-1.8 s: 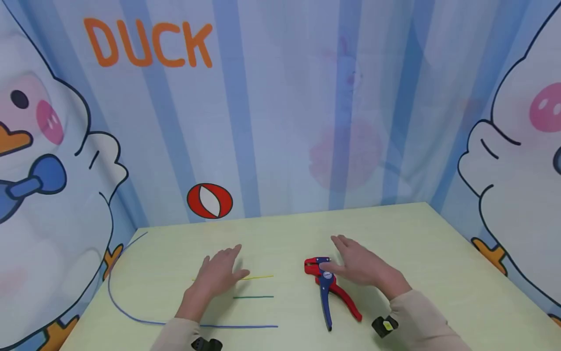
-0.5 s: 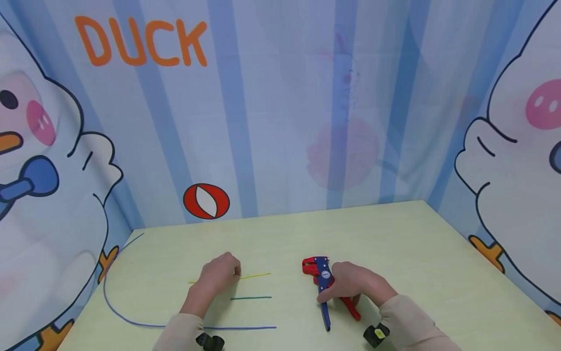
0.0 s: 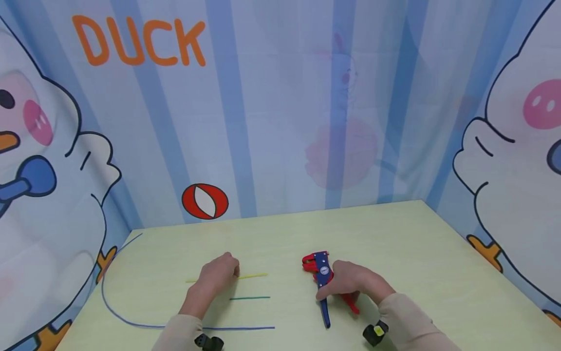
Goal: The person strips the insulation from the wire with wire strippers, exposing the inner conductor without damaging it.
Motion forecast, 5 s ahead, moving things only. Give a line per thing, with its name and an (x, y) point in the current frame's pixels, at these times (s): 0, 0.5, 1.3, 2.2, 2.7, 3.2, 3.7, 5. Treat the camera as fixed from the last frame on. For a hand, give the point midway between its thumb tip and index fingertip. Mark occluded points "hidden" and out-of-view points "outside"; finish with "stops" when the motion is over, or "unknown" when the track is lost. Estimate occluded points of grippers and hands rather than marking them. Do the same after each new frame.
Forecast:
red and blue wire strippers: (325, 276) (322, 273) (319, 258) (312, 264) (310, 264) stops
yellow wire: (228, 279) (227, 276) (230, 259) (240, 252) stops
left hand: (238, 269) (241, 265) (247, 253) (258, 248) stops
right hand: (322, 281) (321, 280) (310, 271) (296, 274) (295, 275) (294, 278) (293, 272) (292, 274)

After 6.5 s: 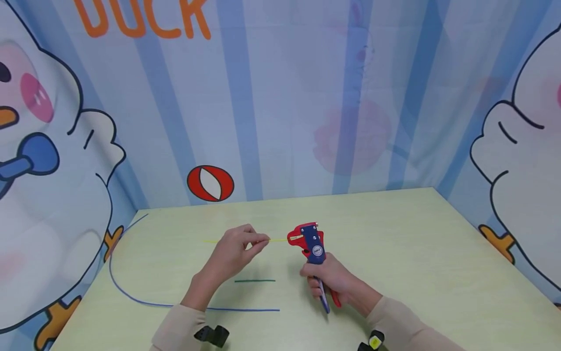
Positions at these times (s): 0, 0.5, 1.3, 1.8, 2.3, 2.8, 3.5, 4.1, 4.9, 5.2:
yellow wire: (250, 240) (245, 241) (237, 259) (238, 266) stops
short green wire: (255, 281) (255, 281) (255, 281) (255, 281) (255, 281) (256, 281) (259, 263) (267, 241) (278, 238) (281, 240)
left hand: (269, 239) (265, 238) (257, 251) (257, 256) (258, 258) (258, 270) (258, 260) (266, 239) (271, 240) (272, 241)

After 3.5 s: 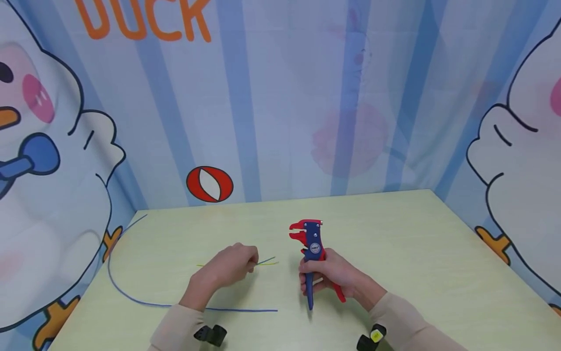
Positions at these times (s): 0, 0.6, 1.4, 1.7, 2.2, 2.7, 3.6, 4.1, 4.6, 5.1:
short green wire: (258, 263) (265, 241) (276, 239) (279, 240) (279, 241) (279, 242) (279, 242) (278, 242) stops
left hand: (257, 261) (265, 240) (269, 240) stops

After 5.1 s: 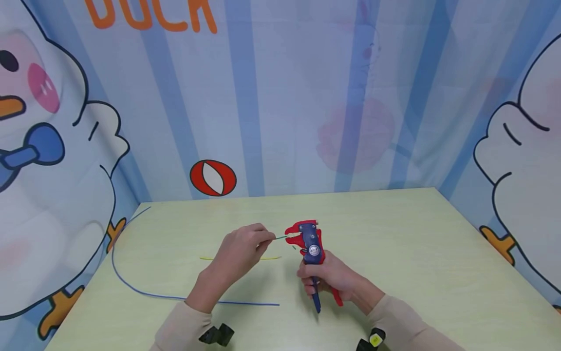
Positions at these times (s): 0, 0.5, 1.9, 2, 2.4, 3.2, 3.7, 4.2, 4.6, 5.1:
red and blue wire strippers: (314, 255) (313, 258) (315, 256) (315, 257) (315, 256) (315, 256) (315, 256) (314, 258) (313, 261) (311, 267)
short green wire: (277, 238) (275, 240) (266, 268) stops
long blue wire: (149, 294) (149, 294) (149, 294) (149, 294) (149, 294) (149, 294) (151, 295) (153, 287) (152, 281) (154, 279)
left hand: (274, 238) (273, 240) (269, 258) (269, 258) (260, 258) (256, 287) (252, 294) (258, 272) (258, 256) (258, 254)
right hand: (297, 264) (297, 267) (300, 264) (300, 265) (300, 264) (300, 265) (300, 264) (299, 266) (298, 270) (295, 276)

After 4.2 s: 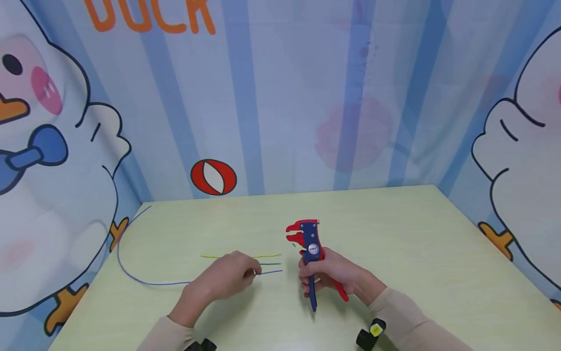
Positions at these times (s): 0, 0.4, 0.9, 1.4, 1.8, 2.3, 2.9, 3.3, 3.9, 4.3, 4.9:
red and blue wire strippers: (313, 254) (312, 258) (310, 264) (310, 266) (308, 268) (307, 268) (306, 268) (306, 268) (303, 271) stops
left hand: (258, 269) (258, 254) (258, 251) stops
right hand: (299, 263) (297, 267) (295, 273) (294, 275) (294, 277) (293, 277) (292, 276) (289, 274) (286, 278) stops

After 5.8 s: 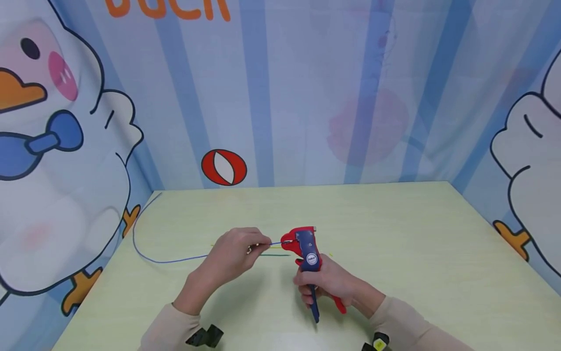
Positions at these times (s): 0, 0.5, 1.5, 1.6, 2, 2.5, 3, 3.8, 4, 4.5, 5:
red and blue wire strippers: (311, 264) (313, 264) (311, 263) (311, 263) (311, 265) (312, 264) (311, 263) (310, 253) (310, 252) (312, 253) (311, 257)
right hand: (294, 273) (294, 271) (295, 272) (295, 272) (293, 271) (293, 271) (295, 271) (292, 249) (292, 241) (297, 262) (295, 269)

